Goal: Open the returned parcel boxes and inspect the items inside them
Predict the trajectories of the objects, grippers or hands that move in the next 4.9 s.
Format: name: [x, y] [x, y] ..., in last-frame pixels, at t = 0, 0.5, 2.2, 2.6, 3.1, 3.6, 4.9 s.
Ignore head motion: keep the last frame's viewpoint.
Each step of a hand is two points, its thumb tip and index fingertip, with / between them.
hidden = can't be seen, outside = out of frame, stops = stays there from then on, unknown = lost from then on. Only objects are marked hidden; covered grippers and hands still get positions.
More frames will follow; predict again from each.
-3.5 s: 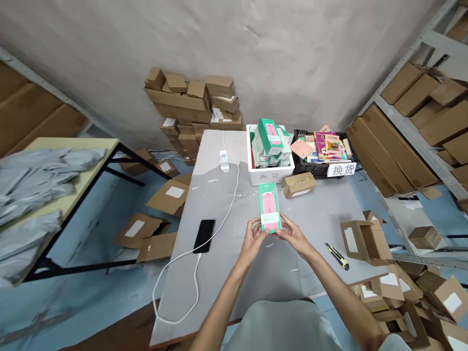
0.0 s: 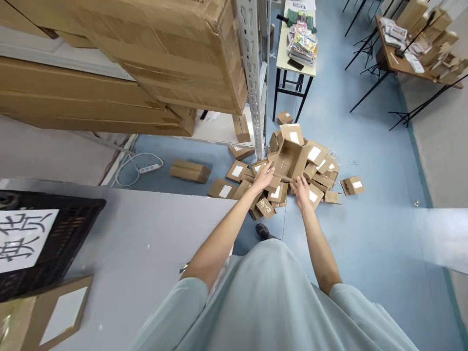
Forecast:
open empty cardboard box: [288, 159] [257, 180] hidden hidden hidden hidden hidden
small taped cardboard parcel: [42, 317] [42, 317] [24, 326] [67, 332] outside [166, 350] [180, 339]
left hand: [275, 167]/[273, 163] [220, 213]/[220, 210] outside outside outside outside outside
right hand: [296, 176]/[295, 173] [262, 189]/[265, 188] [2, 331]/[19, 305] [63, 337]/[84, 303] outside/[156, 345] outside/[142, 345] [172, 340]/[188, 319]

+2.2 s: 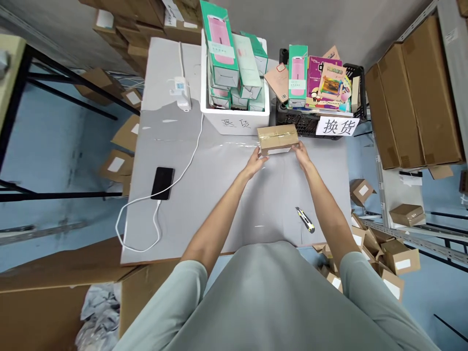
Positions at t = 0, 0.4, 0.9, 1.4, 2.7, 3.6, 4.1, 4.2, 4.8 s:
small taped cardboard parcel: [278, 138] [271, 157] [252, 221] [252, 227] [264, 233] [265, 220] [261, 229] [261, 228] [264, 226]
left hand: [271, 157]/[263, 144] [258, 175]/[251, 161] [235, 239]/[234, 227] [235, 228]/[236, 216] [244, 242]/[243, 243] [247, 232]/[247, 216] [236, 220]/[241, 214] [239, 216]/[243, 214] [246, 225]/[245, 218]
right hand: [290, 142]/[293, 137] [284, 169]/[289, 163] [274, 233]/[275, 224] [269, 221]/[272, 211] [280, 237]/[281, 235] [278, 238]/[278, 231] [284, 221]/[281, 221] [283, 217]/[279, 220] [284, 227]/[282, 225]

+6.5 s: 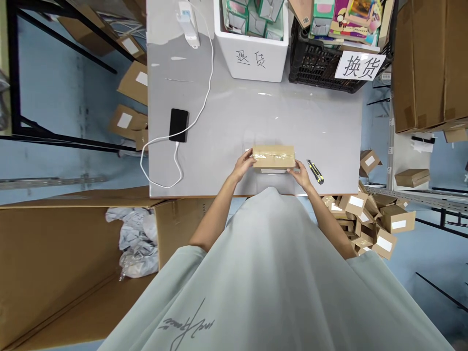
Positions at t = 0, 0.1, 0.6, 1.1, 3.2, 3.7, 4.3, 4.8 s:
small taped cardboard parcel: [273, 158] [274, 157] [272, 164] [280, 163] [262, 162] [280, 165] [281, 151] [270, 164]
left hand: [255, 161]/[256, 148] [254, 157]/[256, 147] [253, 161]/[255, 160] [261, 162]/[261, 160] unknown
right hand: [286, 168]/[291, 160] [287, 163]/[290, 157] [287, 159]/[287, 160] [298, 159]/[297, 161] [274, 166]/[274, 164] [285, 166]/[284, 163] [277, 177]/[280, 164] [315, 175]/[317, 170]

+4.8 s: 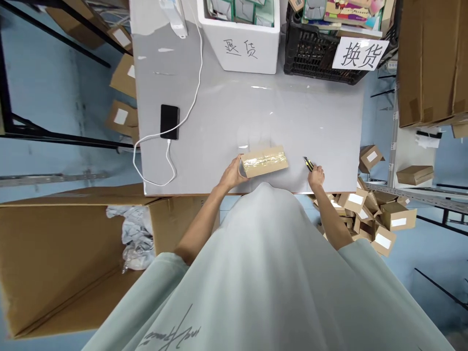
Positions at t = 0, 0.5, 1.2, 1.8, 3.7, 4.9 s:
yellow and black utility knife: [310, 166] [281, 153] [253, 169] [248, 167] [259, 164] [304, 166]
left hand: [254, 179]/[247, 155] [256, 179]/[241, 148] [253, 179]/[249, 152] [253, 178]/[248, 153] [253, 177]/[246, 153] [274, 166]/[279, 152]
right hand: [311, 173]/[313, 168] [289, 159]/[287, 153] [261, 173]/[267, 167] [257, 169]/[261, 163] [266, 169]/[263, 166] [297, 167]/[294, 171]

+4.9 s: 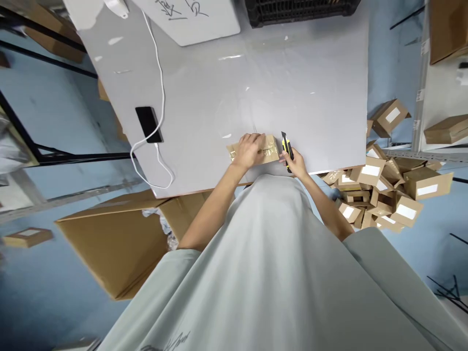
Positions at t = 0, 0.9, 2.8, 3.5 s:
small taped cardboard parcel: [256, 150] [254, 153] [248, 161] [253, 154]
yellow and black utility knife: [287, 148] [288, 152] [247, 147] [290, 159]
left hand: [260, 152]/[264, 134] [262, 155]/[260, 139] [242, 161]/[229, 157] [250, 158]/[248, 141]
right hand: [283, 150]/[283, 153] [281, 153]/[280, 157] [253, 150]/[250, 144] [286, 161]/[285, 157]

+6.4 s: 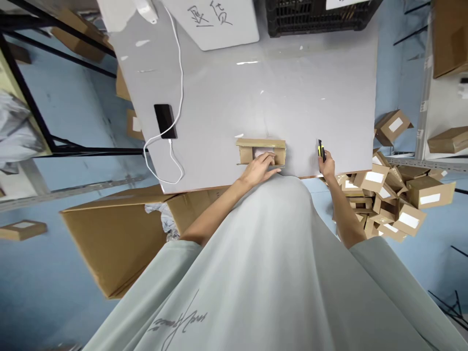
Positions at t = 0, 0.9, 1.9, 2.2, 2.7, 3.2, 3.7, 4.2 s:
small taped cardboard parcel: [262, 152] [265, 142] [265, 142] [266, 139] [259, 143] [230, 148] [232, 150] [237, 152]
plastic-wrapped product: [260, 153] [260, 153] [260, 153] [260, 153] [260, 153] [260, 153] [226, 153] [225, 157]
left hand: [275, 167]/[273, 167] [260, 150]/[252, 126] [257, 150]/[250, 127] [260, 160]/[255, 127] [244, 157]/[246, 131] [221, 162]/[216, 135] [220, 166]/[215, 136] [230, 171]/[211, 137]

